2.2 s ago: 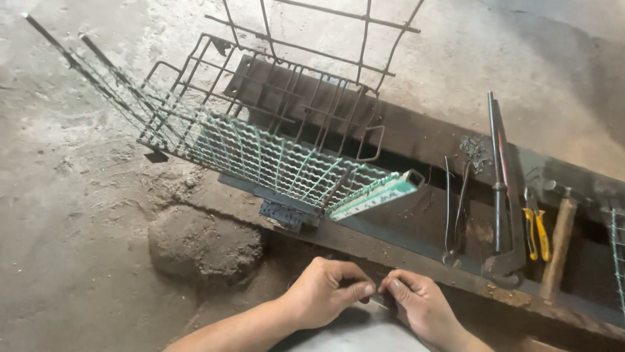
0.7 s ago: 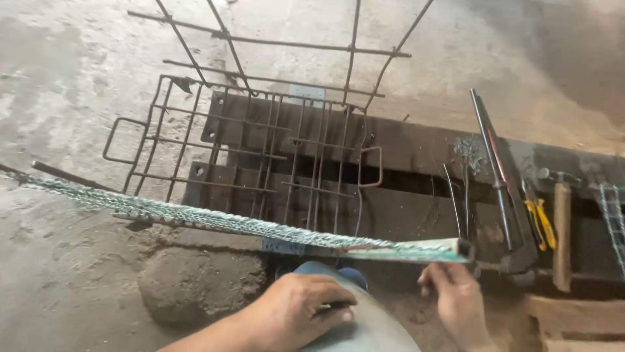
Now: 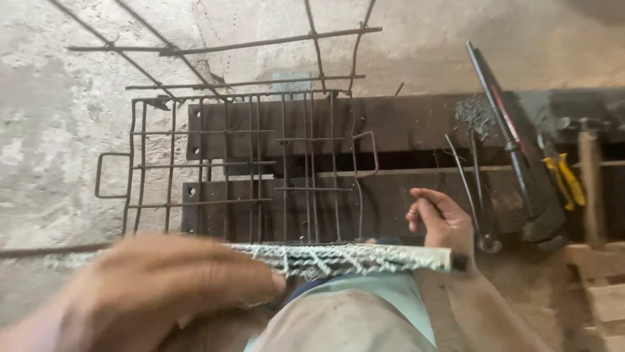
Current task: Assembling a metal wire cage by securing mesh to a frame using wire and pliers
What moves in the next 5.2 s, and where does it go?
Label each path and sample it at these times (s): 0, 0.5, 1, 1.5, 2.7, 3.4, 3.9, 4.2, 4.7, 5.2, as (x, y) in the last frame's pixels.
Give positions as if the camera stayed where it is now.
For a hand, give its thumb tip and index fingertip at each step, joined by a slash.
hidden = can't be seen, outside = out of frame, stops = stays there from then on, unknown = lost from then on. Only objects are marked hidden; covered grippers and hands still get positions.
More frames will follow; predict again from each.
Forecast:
left hand: (257, 332)/(287, 284) (362, 148)/(352, 145) (336, 156)/(333, 161) (345, 157)/(343, 164) (321, 175)/(314, 174) (328, 176)/(321, 178) (311, 177)/(305, 175) (307, 188)/(301, 181) (303, 184)/(298, 187) (328, 179)/(319, 176)
right hand: (420, 201)/(411, 195) (374, 197)/(371, 193) (364, 199)/(368, 202) (360, 197)/(364, 199) (339, 197)/(341, 194) (339, 198)/(341, 196) (342, 195)/(344, 193) (346, 193)/(347, 192) (343, 197)/(342, 195) (343, 195)/(341, 195)

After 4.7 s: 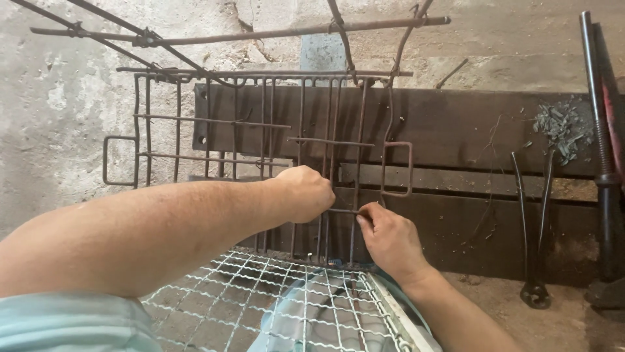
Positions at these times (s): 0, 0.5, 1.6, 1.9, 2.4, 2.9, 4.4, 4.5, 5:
short rusty metal rod: (334, 210) (341, 209) (355, 214) (352, 213) (347, 212) (343, 210) (335, 210) (336, 211) hidden
left hand: (314, 203)/(307, 205) (343, 207)/(333, 198) (343, 206)/(336, 212) (345, 210)/(338, 215) (352, 220)/(339, 225) (345, 203)/(337, 206) (320, 214)/(315, 205) (327, 211)/(319, 202) (355, 213)/(355, 210)

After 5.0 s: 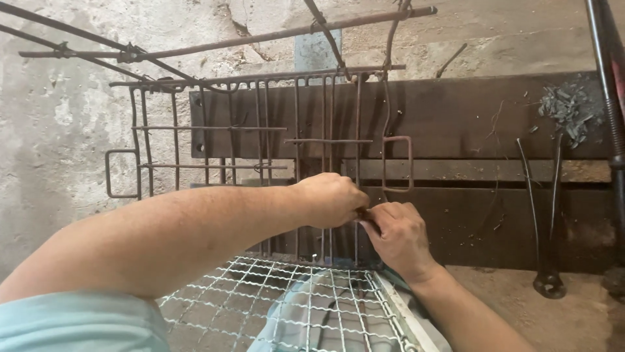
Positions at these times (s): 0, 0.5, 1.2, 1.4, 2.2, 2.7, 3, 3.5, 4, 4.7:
short rusty metal rod: hidden hidden hidden hidden hidden hidden (305, 234) (336, 219) (366, 203) (362, 213)
left hand: (357, 214)/(358, 211) (354, 218)/(353, 217) (361, 216)/(364, 217) (358, 215)/(363, 218) (355, 217)/(364, 215) (356, 216)/(362, 208) (354, 217)/(359, 210) (351, 215)/(351, 213) (340, 208)/(340, 210) (342, 209)/(344, 211)
right hand: (363, 221)/(368, 216) (365, 226)/(366, 218) (366, 229)/(366, 224) (364, 228)/(364, 223) (361, 227)/(365, 223) (366, 221)/(370, 214) (372, 218)/(376, 215) (369, 222)/(374, 214) (375, 225)/(381, 224) (372, 232)/(378, 233)

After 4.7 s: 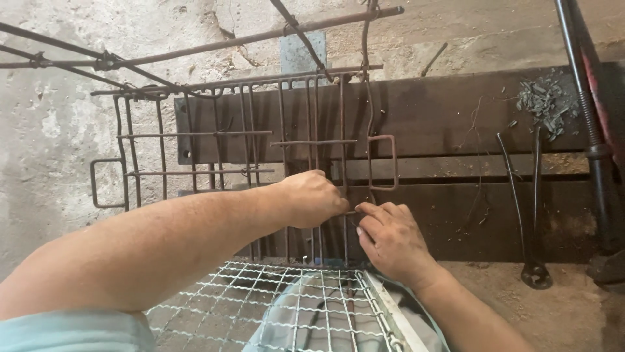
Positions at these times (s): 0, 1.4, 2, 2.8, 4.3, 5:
short rusty metal rod: (348, 212) (350, 221) (348, 222) (339, 223) stops
left hand: (328, 209)/(330, 211) (335, 235)/(330, 237) (340, 228)/(331, 233) (328, 247)/(323, 251) (324, 227)/(330, 219) (321, 221)/(320, 224)

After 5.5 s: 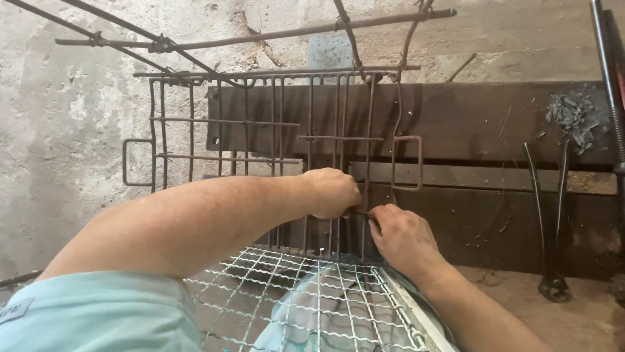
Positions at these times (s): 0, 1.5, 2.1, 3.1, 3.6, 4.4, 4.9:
right hand: (369, 225)/(375, 217) (366, 215)/(373, 207) (368, 215)/(375, 208) (376, 212)/(375, 211) (371, 212)/(374, 207) (372, 220)/(373, 214) (373, 226)/(373, 221)

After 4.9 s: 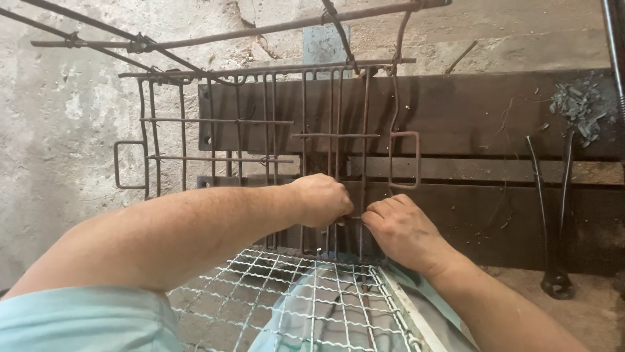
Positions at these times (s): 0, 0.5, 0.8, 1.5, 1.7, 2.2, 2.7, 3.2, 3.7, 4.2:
left hand: (340, 218)/(335, 218) (341, 219)/(336, 218) (336, 217)/(337, 217) (337, 205)/(341, 207) (338, 205)/(340, 207) (344, 210)/(337, 206) (346, 213)/(334, 206) (339, 207)/(330, 199) (349, 168)/(345, 155) (393, 218)/(407, 194)
right hand: (369, 225)/(369, 220) (369, 224)/(369, 219) (369, 222)/(370, 220) (369, 212)/(370, 209) (370, 214)/(369, 210) (372, 216)/(367, 214) (369, 210)/(363, 213) (376, 215)/(371, 200) (424, 234)/(426, 217) (528, 274)/(575, 265)

